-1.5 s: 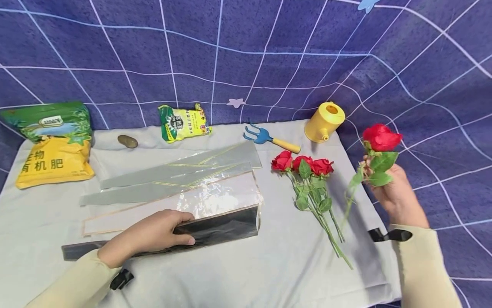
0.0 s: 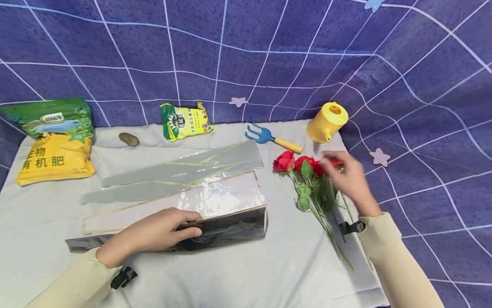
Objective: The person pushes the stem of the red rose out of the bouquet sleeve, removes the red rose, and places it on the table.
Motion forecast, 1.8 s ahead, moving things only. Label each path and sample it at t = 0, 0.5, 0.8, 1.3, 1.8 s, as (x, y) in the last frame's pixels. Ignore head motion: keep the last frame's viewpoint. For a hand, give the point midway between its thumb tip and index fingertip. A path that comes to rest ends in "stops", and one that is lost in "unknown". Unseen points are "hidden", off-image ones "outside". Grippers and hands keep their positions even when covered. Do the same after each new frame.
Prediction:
black bouquet sleeve with gold trim: (184, 234) (181, 223) (188, 222) (187, 227) (186, 228)
left hand: (195, 233) (162, 226) (113, 234) (111, 243) (105, 246)
right hand: (314, 161) (253, 202) (262, 197) (259, 202) (253, 199)

